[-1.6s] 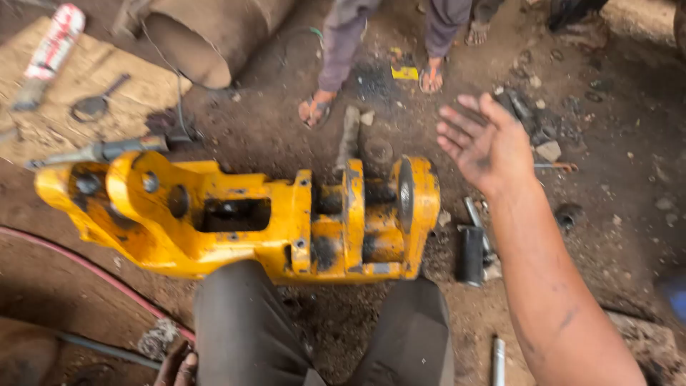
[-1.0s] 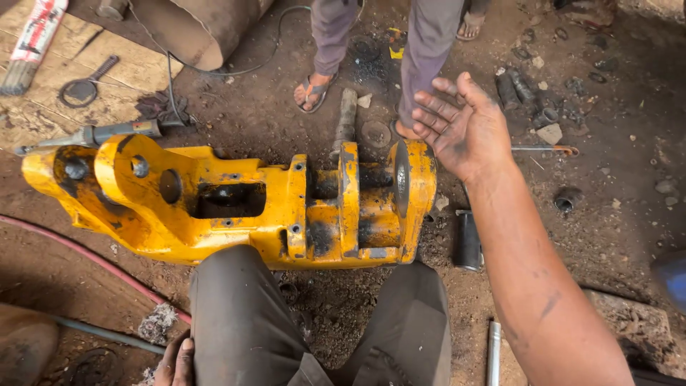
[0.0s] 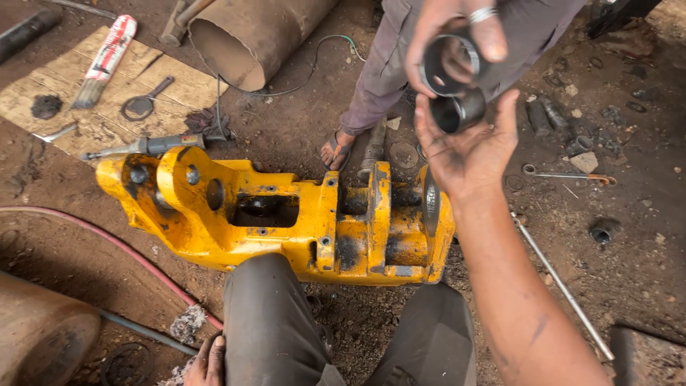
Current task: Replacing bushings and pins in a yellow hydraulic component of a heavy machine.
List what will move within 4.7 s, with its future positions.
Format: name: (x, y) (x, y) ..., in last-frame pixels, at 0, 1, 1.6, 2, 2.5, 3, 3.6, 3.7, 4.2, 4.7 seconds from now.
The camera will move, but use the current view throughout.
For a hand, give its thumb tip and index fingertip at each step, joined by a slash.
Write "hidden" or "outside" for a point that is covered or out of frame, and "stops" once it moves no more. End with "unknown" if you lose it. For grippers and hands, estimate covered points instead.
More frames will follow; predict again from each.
dark steel bushing sleeve: (459, 110) (344, 274) (355, 255) (354, 250) (358, 248) (363, 246) (363, 244) (364, 242) (366, 245) (370, 243)
left hand: (219, 341)/(217, 333) (339, 283)/(343, 281) (330, 275)/(326, 261) (234, 187)/(226, 171) (217, 154)/(192, 139) (219, 159)/(193, 142) (216, 159)/(194, 143) (213, 159)/(189, 146) (215, 162)/(192, 150) (228, 157)/(209, 145)
right hand: (521, 91)/(458, 82) (353, 283)/(345, 282) (358, 264)/(357, 257) (353, 256)/(351, 251) (349, 256)/(343, 252) (352, 256)/(350, 249) (349, 259)/(347, 255) (350, 262)/(349, 256) (355, 256)/(352, 249) (357, 261)/(355, 253)

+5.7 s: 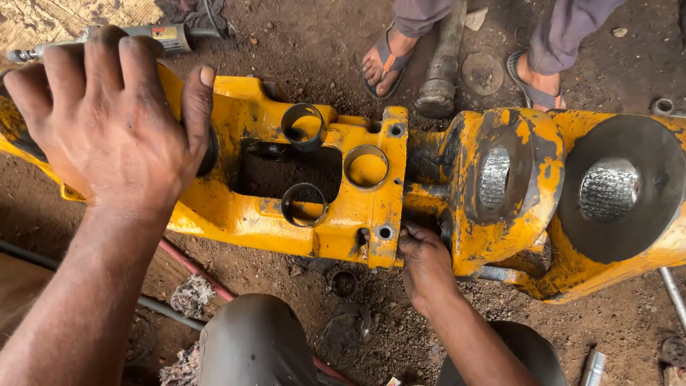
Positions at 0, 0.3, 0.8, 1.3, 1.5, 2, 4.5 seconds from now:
dark steel bushing sleeve: (421, 223) hidden hidden hidden hidden hidden (412, 238)
left hand: (172, 105)/(124, 76) (170, 105)/(122, 76) (179, 101)/(127, 81) (184, 98)/(128, 71) (176, 104)/(126, 86) (183, 105)/(128, 70) (188, 104)/(142, 49)
right hand: (398, 244)/(393, 227) (400, 244)/(396, 226) (401, 243)/(393, 223) (398, 244)/(391, 229) (408, 238)/(399, 228) (413, 249)/(411, 229) (395, 245)/(384, 235)

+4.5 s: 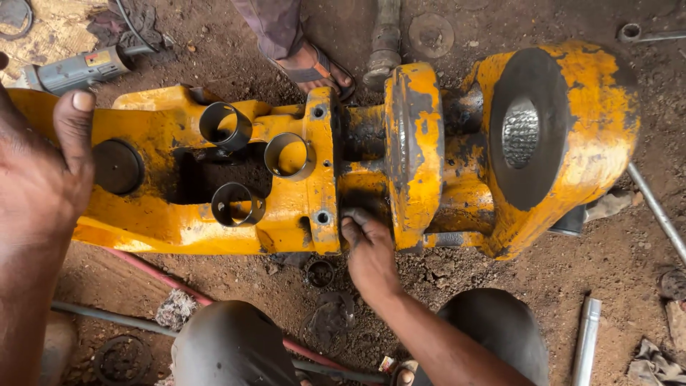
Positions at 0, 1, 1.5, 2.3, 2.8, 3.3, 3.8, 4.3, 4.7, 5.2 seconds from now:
dark steel bushing sleeve: (362, 210) (367, 223) (314, 346) (295, 326) (306, 197) (461, 253) (441, 205) (435, 202) (452, 195) (451, 190)
left hand: (75, 127)/(8, 86) (85, 128)/(21, 106) unknown
right hand: (345, 221)/(334, 214) (361, 241)/(364, 229) (319, 355)/(322, 337) (320, 334)/(313, 319) (332, 218)/(330, 212) (460, 268)/(471, 251) (453, 206)/(453, 197) (444, 205)/(449, 188) (447, 204)/(435, 188) (449, 209)/(438, 192)

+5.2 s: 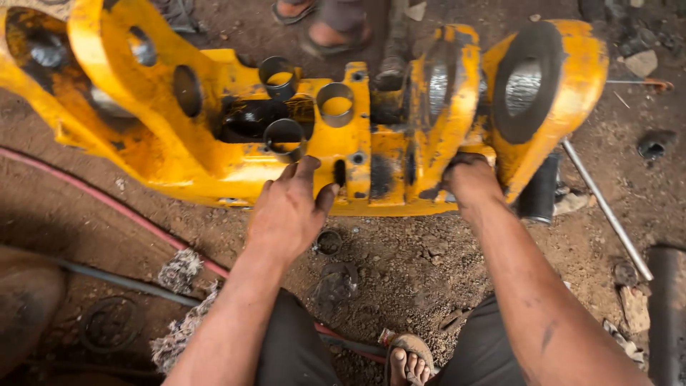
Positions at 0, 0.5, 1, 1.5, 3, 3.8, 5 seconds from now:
dark steel bushing sleeve: (449, 158) (448, 155) (447, 153) (460, 109) hidden hidden outside
left hand: (332, 188)/(313, 158) (329, 189)/(311, 162) (327, 191)/(311, 168) (270, 96)/(250, 70) outside outside/(95, 3) (135, 3)/(105, 12)
right hand: (442, 176)/(433, 164) (452, 173)/(449, 162) (450, 161)/(459, 160) (449, 129)/(450, 118) (418, 84)/(422, 90) (429, 81)/(420, 93) outside

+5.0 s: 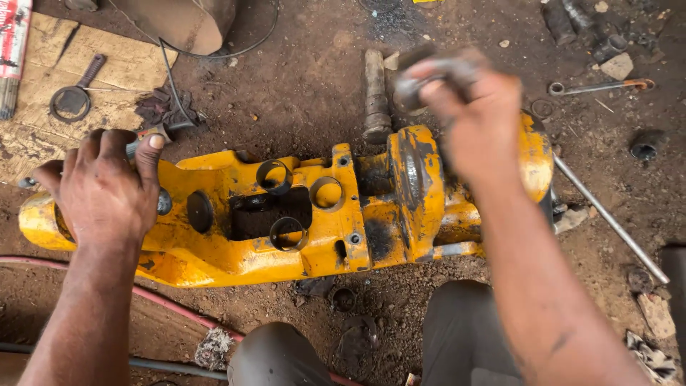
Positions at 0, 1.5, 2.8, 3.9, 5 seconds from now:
dark steel bushing sleeve: (413, 88) (347, 227) stops
small wad of cotton waste rag: (213, 348) (213, 348) (387, 232) hidden (391, 122)
left hand: (146, 152)/(119, 156) (167, 301)/(121, 317) (463, 262)/(457, 200) (477, 168)/(445, 145) (403, 140)/(403, 131)
right hand: (421, 87)/(410, 74) (416, 296)/(415, 277) (470, 255)/(457, 230) (445, 174)/(426, 166) (505, 134)/(528, 99)

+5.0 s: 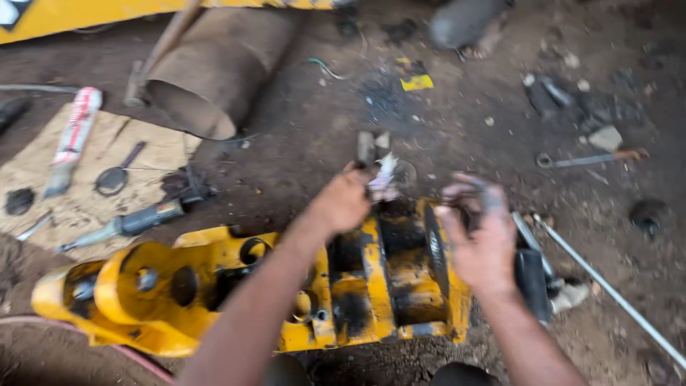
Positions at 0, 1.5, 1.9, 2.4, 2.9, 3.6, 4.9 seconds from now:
small wad of cotton waste rag: (383, 178) (322, 184) (347, 222) (356, 211) hidden hidden hidden
left hand: (368, 204)/(371, 195) (331, 179)/(321, 161) (344, 230)/(346, 218) (349, 218)/(347, 211) (335, 217)/(344, 215) (349, 226)/(358, 227) (344, 213)/(354, 213)
right hand: (438, 209)/(458, 178) (414, 191)/(421, 182) (416, 193)/(420, 178) (409, 185)/(421, 164) (405, 187)/(420, 159) (411, 185)/(425, 161) (409, 187)/(416, 171)

